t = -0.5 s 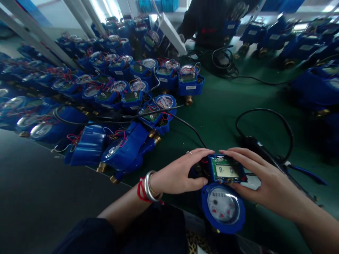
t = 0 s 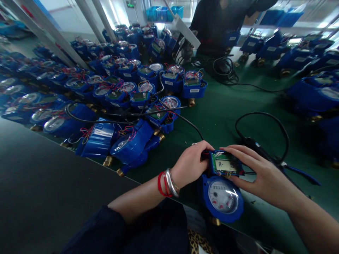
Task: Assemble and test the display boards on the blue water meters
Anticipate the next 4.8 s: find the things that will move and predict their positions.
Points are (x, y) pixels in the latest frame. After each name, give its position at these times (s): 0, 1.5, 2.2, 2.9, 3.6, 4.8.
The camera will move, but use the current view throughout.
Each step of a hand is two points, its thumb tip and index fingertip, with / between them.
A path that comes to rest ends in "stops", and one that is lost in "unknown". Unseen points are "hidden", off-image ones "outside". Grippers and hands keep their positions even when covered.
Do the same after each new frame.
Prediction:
left hand: (209, 161)/(215, 155) (213, 178)/(214, 168) (208, 175)/(209, 165) (222, 175)/(228, 175) (220, 174)/(226, 175) (218, 178)/(227, 167)
right hand: (229, 174)/(223, 149) (227, 175)/(223, 150) (222, 172)/(220, 149) (221, 172)/(220, 152) (242, 169)/(230, 148) (228, 175)/(226, 150)

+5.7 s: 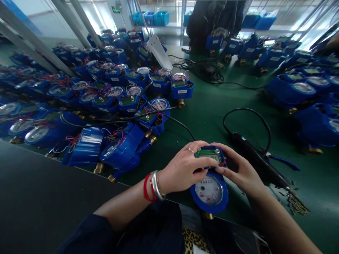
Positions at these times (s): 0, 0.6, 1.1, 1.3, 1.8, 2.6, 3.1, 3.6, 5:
left hand: (206, 168)/(217, 167) (207, 170)/(213, 168) (207, 169)/(212, 169) (207, 169)/(211, 169) (208, 169)/(212, 168) (208, 170)/(210, 168) stops
right hand: (215, 168)/(212, 147) (215, 168)/(212, 147) (214, 169)/(212, 147) (215, 169)/(213, 147) (215, 169)/(213, 147) (215, 170)/(212, 148) (214, 169)/(212, 147) (214, 170)/(212, 147) (221, 176)/(221, 161)

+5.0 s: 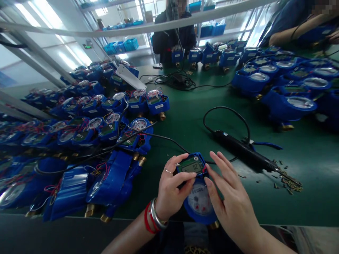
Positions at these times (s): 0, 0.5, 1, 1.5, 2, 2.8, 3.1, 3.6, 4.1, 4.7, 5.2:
blue water meter with LCD display board: (198, 186) (197, 186) (203, 186) (206, 185) (203, 184) (202, 185) stops
left hand: (191, 177)/(196, 177) (190, 177)/(195, 177) (197, 177)/(202, 175) (197, 177)/(203, 175) (191, 177)/(199, 175) (195, 178)/(201, 175) (194, 180)/(199, 169) (191, 183)/(196, 177) (180, 179)/(184, 169) (178, 170)/(180, 172) (200, 183)/(181, 148)
right hand: (208, 182)/(205, 167) (206, 174)/(202, 167) (215, 181)/(208, 164) (214, 162)/(206, 149) (208, 161)/(198, 151) (197, 174)/(193, 152) (195, 174)/(193, 154) (195, 176)/(193, 153) (197, 175)/(195, 154) (196, 175)/(195, 154) (199, 173)/(196, 153)

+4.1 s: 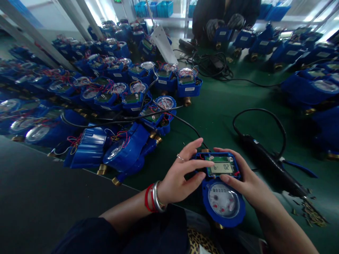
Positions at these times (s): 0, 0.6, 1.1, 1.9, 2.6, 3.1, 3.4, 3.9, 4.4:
black corded electric screwdriver: (270, 165) (270, 165) (270, 165) (270, 165) (270, 165) (270, 165) (270, 165) (270, 165) (277, 157)
left hand: (203, 173)/(212, 165) (202, 163)/(203, 166) (223, 184)/(211, 141) (214, 175)/(211, 153) (213, 179)/(204, 168) (226, 190)/(225, 153) (223, 181)/(225, 151) (220, 177)/(236, 170) (218, 174)/(234, 170)
right hand: (220, 174)/(219, 152) (219, 174)/(220, 151) (223, 173)/(222, 151) (225, 177)/(225, 154) (223, 174)/(223, 152) (224, 174)/(223, 152) (223, 173)/(222, 151) (256, 172)/(240, 146) (280, 167)/(280, 154)

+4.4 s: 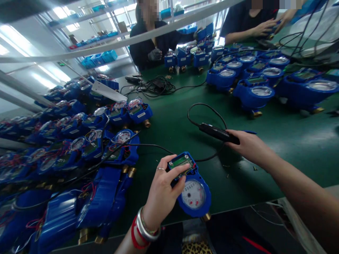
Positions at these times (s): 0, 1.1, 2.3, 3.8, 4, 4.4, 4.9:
black corded electric screwdriver: (224, 135) (287, 129) outside hidden (185, 150) (170, 138) (160, 132)
right hand: (227, 142)/(225, 132) (256, 136)/(259, 126) outside/(326, 81) unknown

